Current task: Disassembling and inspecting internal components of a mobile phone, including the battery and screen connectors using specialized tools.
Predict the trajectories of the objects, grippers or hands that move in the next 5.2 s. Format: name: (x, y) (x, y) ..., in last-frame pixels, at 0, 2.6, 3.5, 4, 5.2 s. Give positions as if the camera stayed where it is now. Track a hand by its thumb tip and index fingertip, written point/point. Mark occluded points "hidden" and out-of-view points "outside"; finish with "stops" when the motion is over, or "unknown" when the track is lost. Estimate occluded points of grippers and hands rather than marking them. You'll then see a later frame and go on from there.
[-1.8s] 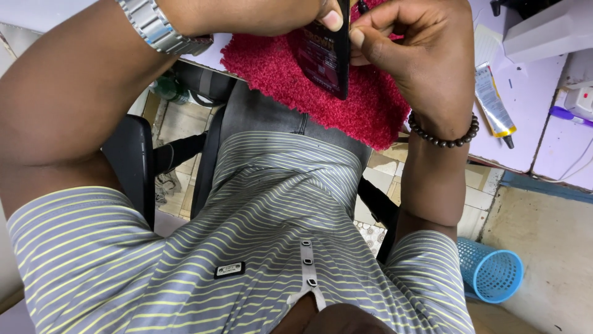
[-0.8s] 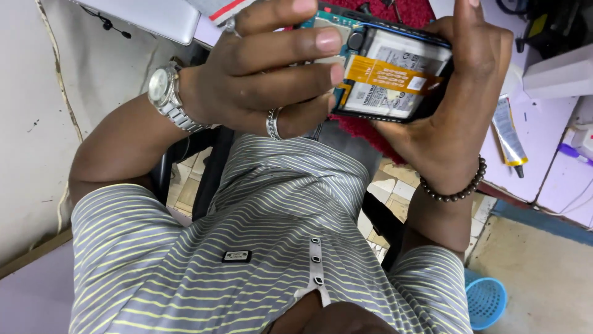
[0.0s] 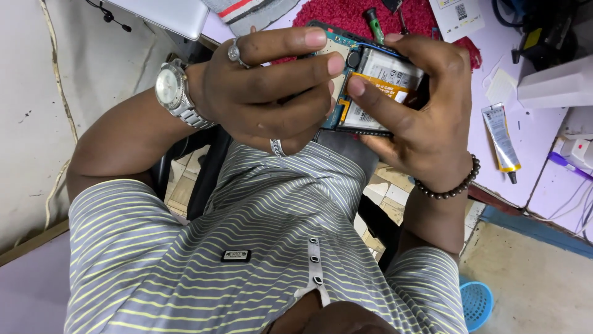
black smartphone with gold crown screen film: (357, 82) (397, 53) (360, 74) (367, 68) (361, 67)
left hand: (316, 111)/(330, 92) (402, 23)/(378, 38) (382, 66)/(376, 44) (384, 67)/(379, 31) (376, 66)/(373, 30)
right hand: (353, 128)/(353, 76) (367, 74)/(400, 20) (409, 53)/(415, 57) (402, 65)/(385, 86) (387, 77)/(386, 85)

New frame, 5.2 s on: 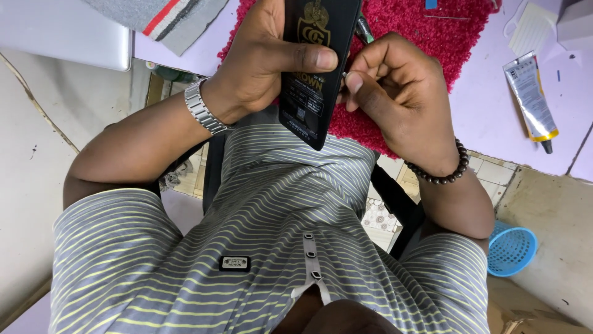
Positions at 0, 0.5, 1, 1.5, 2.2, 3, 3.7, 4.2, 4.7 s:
left hand: (334, 61)/(326, 7) (334, 63)/(325, 7) (334, 61)/outside (335, 62)/(326, 0) (335, 62)/(324, 0) (334, 62)/outside (335, 60)/outside (334, 61)/outside (336, 58)/outside

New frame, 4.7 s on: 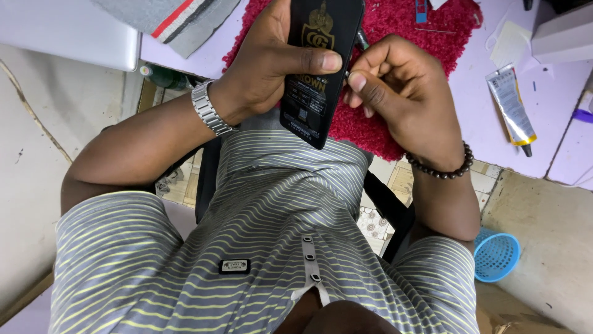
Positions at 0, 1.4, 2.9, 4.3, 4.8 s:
black smartphone with gold crown screen film: (318, 63) (546, 202) (507, 185) (497, 197) (518, 160)
white charging cable: hidden hidden (542, 227) (525, 177) (525, 177)
left hand: (338, 64)/(329, 1) (504, 206)/(565, 213) (492, 183)/(518, 187) (479, 185)/(506, 203) (499, 143)/(541, 163)
right hand: (351, 76)/(355, 80) (487, 220)/(490, 205) outside outside unknown

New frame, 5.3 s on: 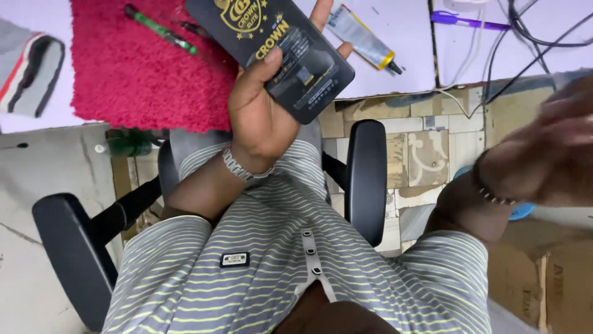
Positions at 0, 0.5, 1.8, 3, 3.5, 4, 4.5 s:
black smartphone with gold crown screen film: (273, 45) (247, 55) (261, 74) (242, 69) (222, 65) (210, 63) (210, 61)
white charging cable: (454, 100) (422, 109) (427, 125) (383, 110) stops
left hand: (276, 52)/(288, 2) (223, 61)/(253, 21) (239, 61)/(266, 40) (195, 72)/(246, 20) (154, 81)/(243, 17) (164, 85)/(230, 27) (165, 86)/(237, 26)

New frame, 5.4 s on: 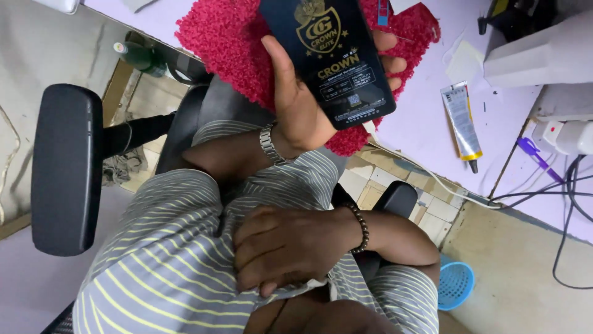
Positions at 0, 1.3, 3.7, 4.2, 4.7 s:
black smartphone with gold crown screen film: (330, 51) (330, 49) (343, 42) (342, 42) (346, 36)
left hand: (265, 44)/(379, 32) (267, 42)/(380, 27) (272, 36)/(391, 29) (277, 36)/(390, 28) (276, 31)/(390, 27)
right hand: (263, 297)/(243, 288) (264, 305)/(257, 285) unknown

